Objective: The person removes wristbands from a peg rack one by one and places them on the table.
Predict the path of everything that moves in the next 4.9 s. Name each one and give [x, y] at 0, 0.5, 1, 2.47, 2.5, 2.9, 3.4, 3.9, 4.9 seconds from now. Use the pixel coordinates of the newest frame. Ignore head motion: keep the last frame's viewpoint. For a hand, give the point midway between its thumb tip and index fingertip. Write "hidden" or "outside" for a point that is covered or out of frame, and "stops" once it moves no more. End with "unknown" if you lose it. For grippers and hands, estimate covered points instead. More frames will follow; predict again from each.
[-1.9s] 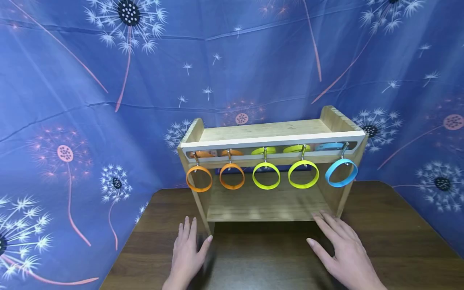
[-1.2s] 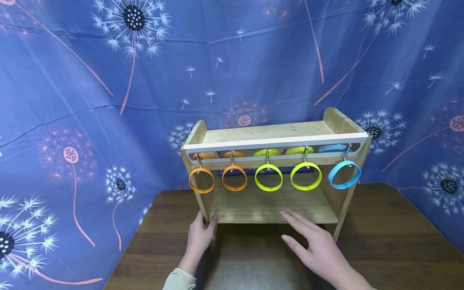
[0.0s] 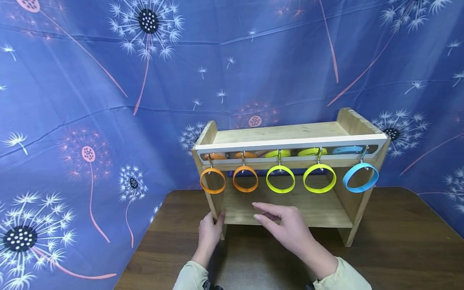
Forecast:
orange wristband: [212, 180] [212, 180] [212, 180] [212, 180] [212, 180] [212, 180] [212, 182] [212, 181] [220, 200]
right hand: [258, 213] [246, 209] [241, 205] [230, 194] [230, 193] [227, 192] [223, 195] [225, 191] [237, 205]

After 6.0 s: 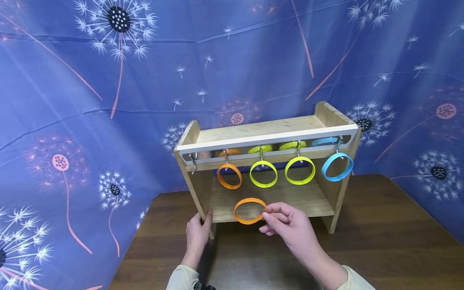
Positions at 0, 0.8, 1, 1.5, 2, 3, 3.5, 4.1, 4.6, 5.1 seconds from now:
orange wristband: [250, 211] [289, 218] [298, 217] [320, 223] [333, 230] [338, 242] stops
right hand: [268, 217] [308, 226] [317, 226] [340, 233] [353, 239] [356, 252] [358, 253] [353, 244] [342, 239] [334, 235]

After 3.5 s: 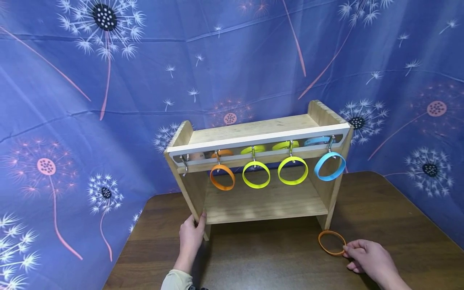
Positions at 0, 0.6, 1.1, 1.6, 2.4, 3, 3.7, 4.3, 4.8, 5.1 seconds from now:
right hand: [352, 252] [347, 243] [336, 238] [327, 235] [311, 230] [300, 226] [290, 219] [280, 214] [271, 210] [266, 208]

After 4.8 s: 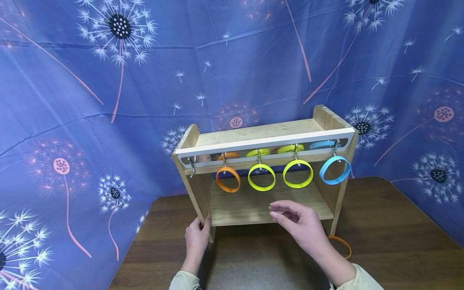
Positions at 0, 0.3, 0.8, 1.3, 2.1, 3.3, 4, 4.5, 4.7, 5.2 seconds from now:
orange wristband: [228, 180] [228, 180] [228, 180] [228, 180] [228, 180] [227, 182] [230, 197] [243, 203] [249, 206] [265, 209]
right hand: [276, 212] [271, 210] [262, 206] [252, 201] [244, 193] [240, 191] [246, 198] [260, 205] [266, 208] [283, 212]

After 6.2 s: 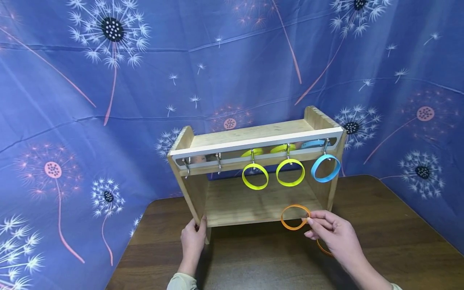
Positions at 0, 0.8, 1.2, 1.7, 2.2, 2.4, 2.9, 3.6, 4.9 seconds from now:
orange wristband: [296, 217] [325, 226] [341, 235] [356, 246] [357, 256] [357, 259] stops
right hand: [315, 221] [345, 233] [361, 241] [375, 254] [379, 266] [377, 267] [378, 269] [375, 261] [350, 242]

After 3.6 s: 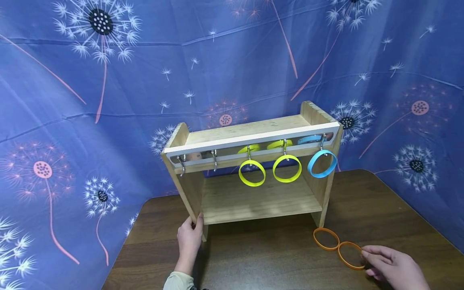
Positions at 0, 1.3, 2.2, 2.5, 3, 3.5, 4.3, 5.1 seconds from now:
right hand: [370, 254] [346, 237] [324, 221] [318, 219] [312, 212] [303, 207] [291, 199] [276, 193]

